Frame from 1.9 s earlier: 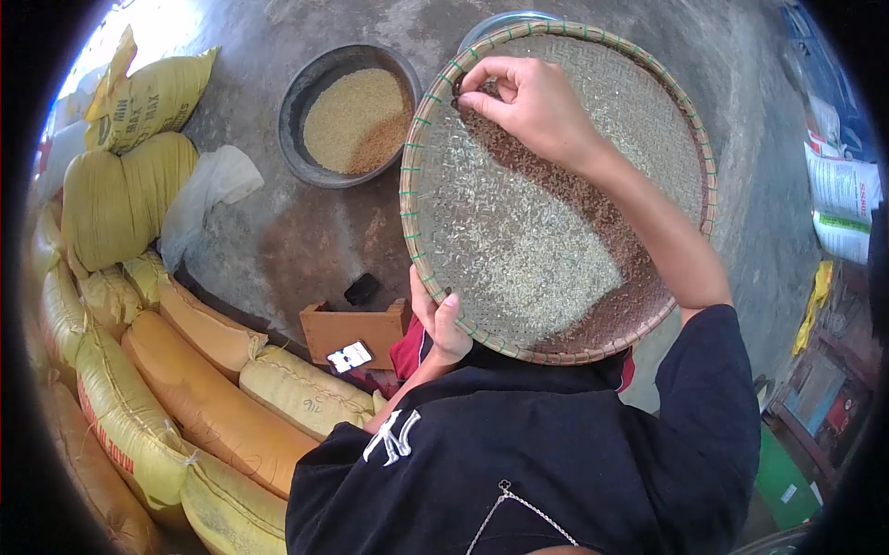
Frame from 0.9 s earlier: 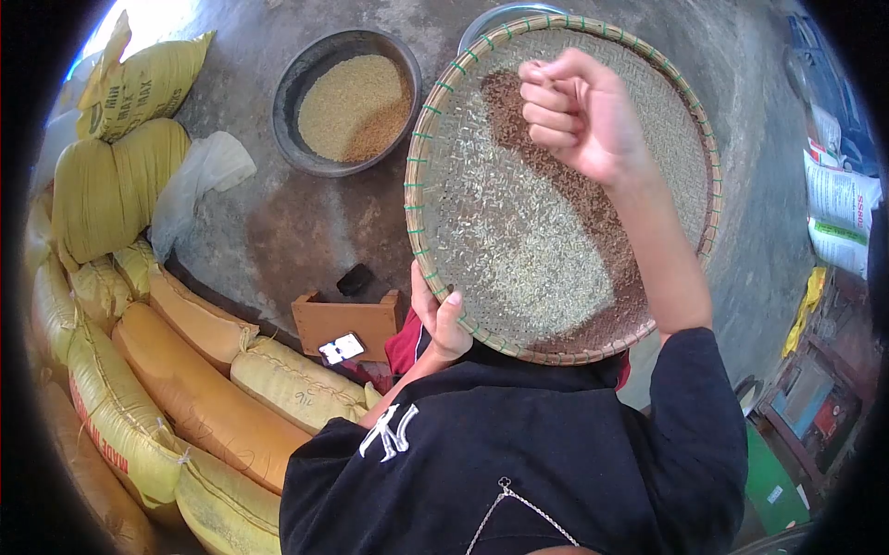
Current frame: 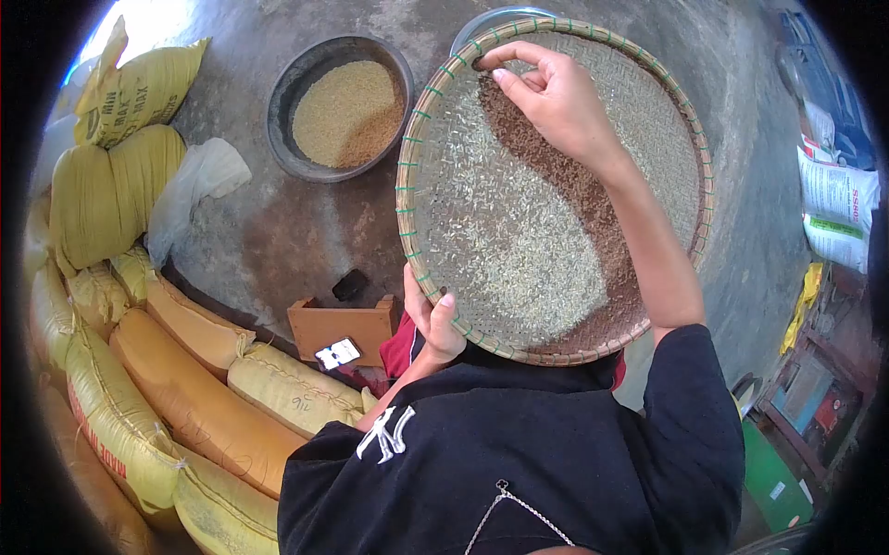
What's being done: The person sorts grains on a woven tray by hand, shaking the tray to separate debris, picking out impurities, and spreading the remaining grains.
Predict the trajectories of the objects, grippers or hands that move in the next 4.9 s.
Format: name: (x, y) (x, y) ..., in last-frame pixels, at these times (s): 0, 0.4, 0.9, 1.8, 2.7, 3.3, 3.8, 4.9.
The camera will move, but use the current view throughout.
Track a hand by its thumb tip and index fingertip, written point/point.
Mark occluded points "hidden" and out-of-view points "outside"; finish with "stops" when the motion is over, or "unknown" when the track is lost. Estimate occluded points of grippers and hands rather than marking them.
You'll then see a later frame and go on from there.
round woven bamboo tray: (554, 190) (553, 190) (556, 190) (566, 194) stops
pale rice grains: (532, 215) (529, 221) (528, 224) (540, 229) (556, 205) stops
right hand: (503, 77)/(490, 69) (506, 112)/(505, 111) (473, 121)/(472, 114) (663, 196)/(643, 187) (597, 338)/(562, 325) (666, 242)/(644, 206) (596, 328)/(561, 325) (674, 178)/(652, 148)

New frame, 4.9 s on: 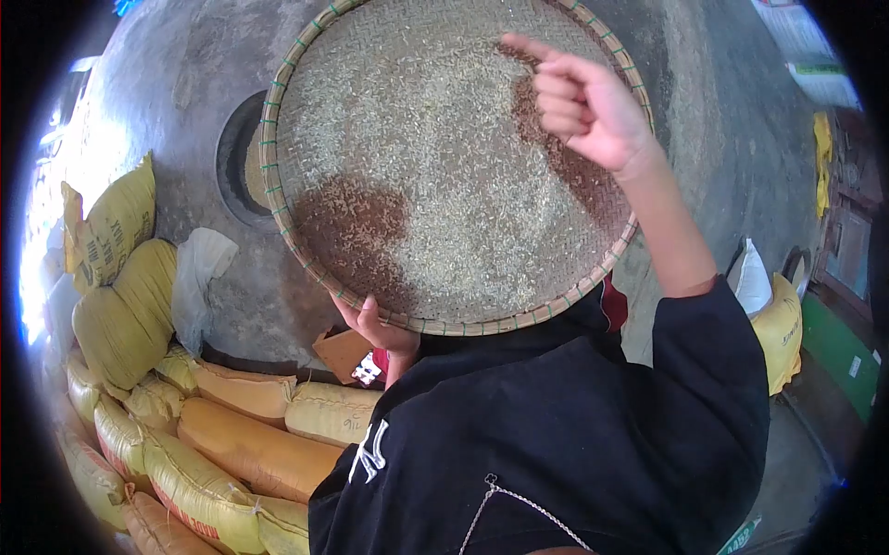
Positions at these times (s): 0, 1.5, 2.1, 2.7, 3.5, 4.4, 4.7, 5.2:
round woven bamboo tray: (457, 154) (440, 166) (439, 167) (450, 164) (456, 159) (455, 152) stops
pale rice grains: (444, 166) (425, 166) (421, 167) (435, 160) (443, 157) (444, 145) (443, 148) (453, 147)
right hand: (539, 74)/(496, 56) (442, 283)/(408, 288) (485, 262)/(445, 269) (546, 173)/(499, 170) (559, 199)/(525, 213) (587, 102)/(588, 97) (580, 101)/(584, 102) (670, 128)/(672, 150)

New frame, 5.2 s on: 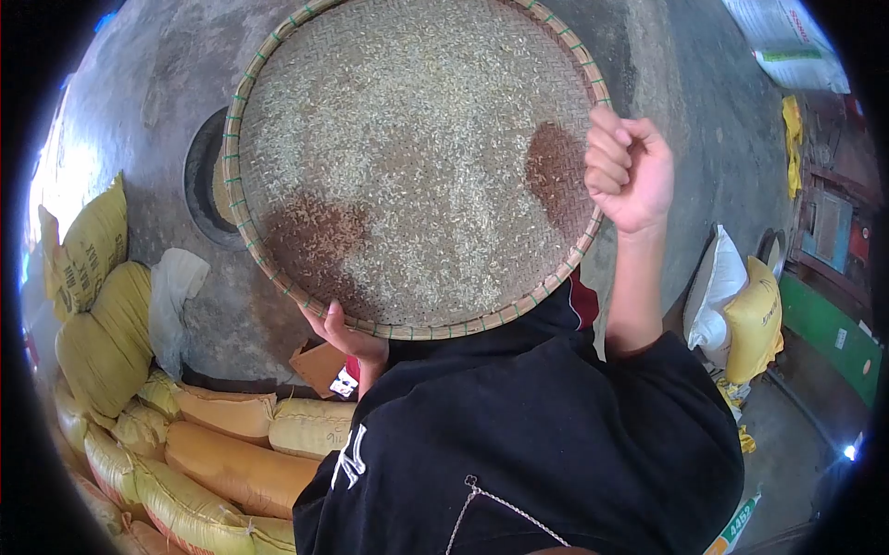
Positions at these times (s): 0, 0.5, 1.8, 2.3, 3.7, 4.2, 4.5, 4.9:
round woven bamboo tray: (420, 158) (420, 160) (414, 161) (415, 160) (403, 163) (401, 166) stops
pale rice grains: (411, 153) (411, 154) (402, 161) (400, 158) (387, 175) stops
right hand: (625, 118)/(628, 139) (547, 184)/(555, 176) (503, 133)/(468, 104) (505, 174)/(466, 171) (390, 131)/(354, 125) (455, 217)/(444, 214) (437, 240)/(430, 231) (444, 242)/(439, 234)

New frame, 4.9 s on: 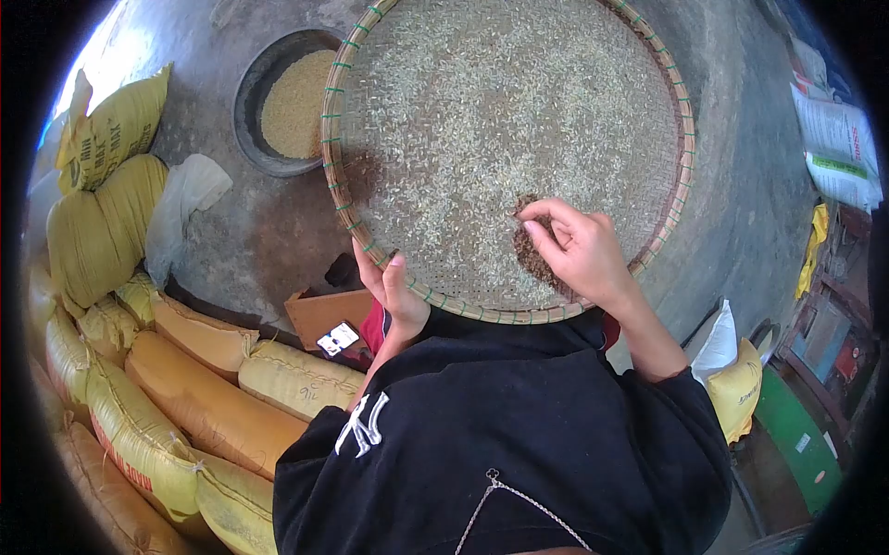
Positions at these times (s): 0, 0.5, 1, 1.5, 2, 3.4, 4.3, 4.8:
round woven bamboo tray: (507, 146) (509, 147) (508, 147) (511, 142) (518, 144) (545, 134) (535, 131) (523, 130)
pale rice grains: (493, 144) (495, 145) (494, 145) (494, 141) (524, 112) (560, 167) (530, 132) (547, 130)
left hand: (395, 260)/(365, 215) (395, 259)/(365, 212) (398, 257)/(365, 211) (397, 257)/(368, 212) (396, 257)/(373, 217) (343, 190)/(316, 93) (366, 172)/(344, 127) (517, 206)/(540, 135)
right hand: (535, 227)/(531, 219) (528, 225)/(524, 214) (523, 223)/(524, 224) (558, 177)/(569, 214) (200, 96)/(223, 65) (741, 177)/(731, 145) (687, 158)/(679, 137) (685, 161)/(676, 141)

